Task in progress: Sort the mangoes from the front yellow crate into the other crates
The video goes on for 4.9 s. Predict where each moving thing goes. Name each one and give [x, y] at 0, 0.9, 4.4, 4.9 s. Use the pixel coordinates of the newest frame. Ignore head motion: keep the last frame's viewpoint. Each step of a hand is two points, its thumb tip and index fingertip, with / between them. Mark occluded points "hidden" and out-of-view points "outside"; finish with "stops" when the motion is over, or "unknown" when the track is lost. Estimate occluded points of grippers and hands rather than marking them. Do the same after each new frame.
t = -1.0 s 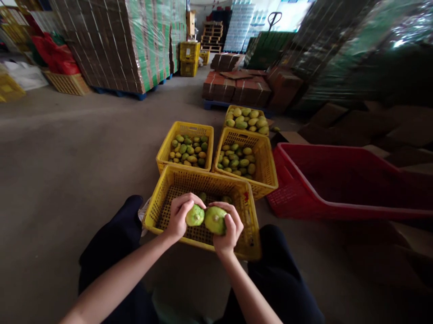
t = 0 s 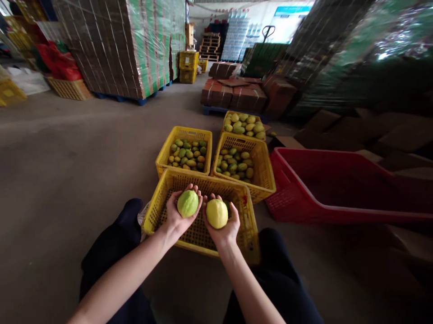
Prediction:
small green mango: [187, 203] [200, 215] hidden hidden
large yellow-green mango: [216, 213] [236, 213] [228, 202] [230, 201]
left hand: [185, 192]/[189, 184] [202, 209]/[208, 211] [192, 224]/[186, 225] [188, 231]/[183, 234]
right hand: [227, 202]/[221, 196] [243, 206]/[238, 198] [218, 196]/[223, 187] [233, 190]/[229, 194]

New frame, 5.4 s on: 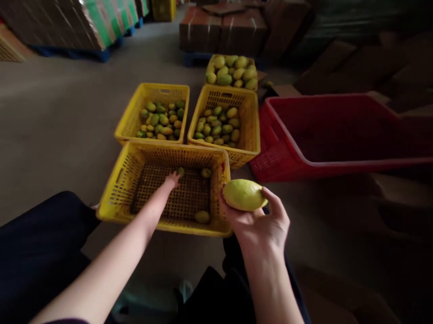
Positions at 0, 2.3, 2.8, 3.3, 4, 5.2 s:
large yellow-green mango: [244, 195] [163, 199] [147, 211] [172, 185] [145, 200] [167, 202]
small green mango: [181, 172] [138, 176] [134, 190] [138, 175] [84, 185] [124, 186]
right hand: [259, 187]/[253, 186] [152, 191]/[163, 180] [132, 199]/[140, 191] [172, 174]/[176, 167] [141, 187]/[153, 171] [171, 183]/[169, 190]

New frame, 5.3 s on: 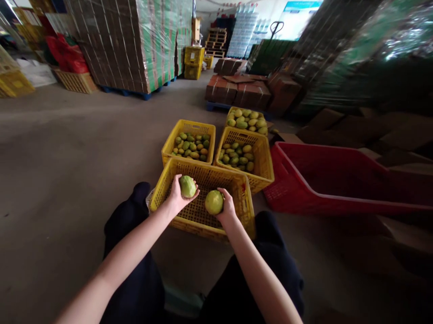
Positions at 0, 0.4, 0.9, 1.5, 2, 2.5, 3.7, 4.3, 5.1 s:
large yellow-green mango: [213, 202] [214, 199] [213, 200] [214, 200] [214, 199] [209, 202] [227, 197] [219, 190] [211, 190]
small green mango: [187, 186] [185, 191] [190, 192] [195, 191] [182, 189] [185, 190] [203, 189] [195, 186] [195, 187]
left hand: [183, 175]/[190, 177] [182, 181]/[191, 184] [187, 181]/[195, 184] [192, 181]/[201, 184] [180, 179]/[187, 180] [184, 175]/[191, 180] [199, 179]/[207, 183] [190, 175]/[200, 174] [192, 176]/[203, 180]

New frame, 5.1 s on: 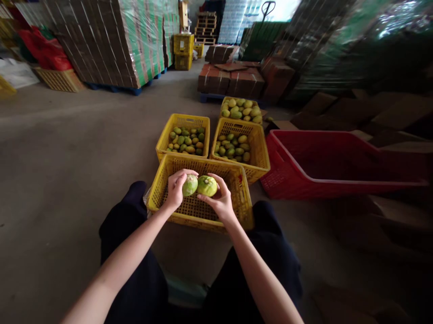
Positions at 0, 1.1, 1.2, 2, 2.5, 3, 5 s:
right hand: [198, 196]/[208, 175] [200, 195]/[208, 175] [203, 191]/[208, 176] [212, 182]/[208, 179] [213, 183]/[212, 178] [207, 188]/[210, 180] unknown

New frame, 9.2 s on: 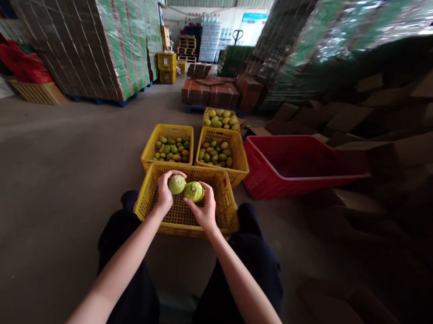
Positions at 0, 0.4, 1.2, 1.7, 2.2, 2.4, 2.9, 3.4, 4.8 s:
large yellow-green mango: [194, 192] [194, 192] [201, 194] [198, 192] [193, 194] [200, 194] [208, 197] [206, 189] [208, 201]
small green mango: [177, 184] [178, 186] [180, 186] [177, 189] [173, 192] [170, 188] [183, 190] [183, 183] [183, 195]
left hand: [170, 172]/[180, 176] [173, 174]/[182, 179] [177, 175]/[188, 176] [173, 174]/[182, 177] [168, 175]/[180, 180] [165, 177]/[173, 178] [178, 179]/[186, 172] [175, 179]/[184, 174] [183, 179]/[185, 184]
right hand: [185, 198]/[198, 184] [185, 199]/[197, 184] [208, 183]/[195, 190] [205, 182]/[193, 187] [191, 193]/[196, 182] [208, 184]/[195, 181] [217, 187]/[211, 181] [213, 188]/[207, 182] [214, 188]/[204, 186]

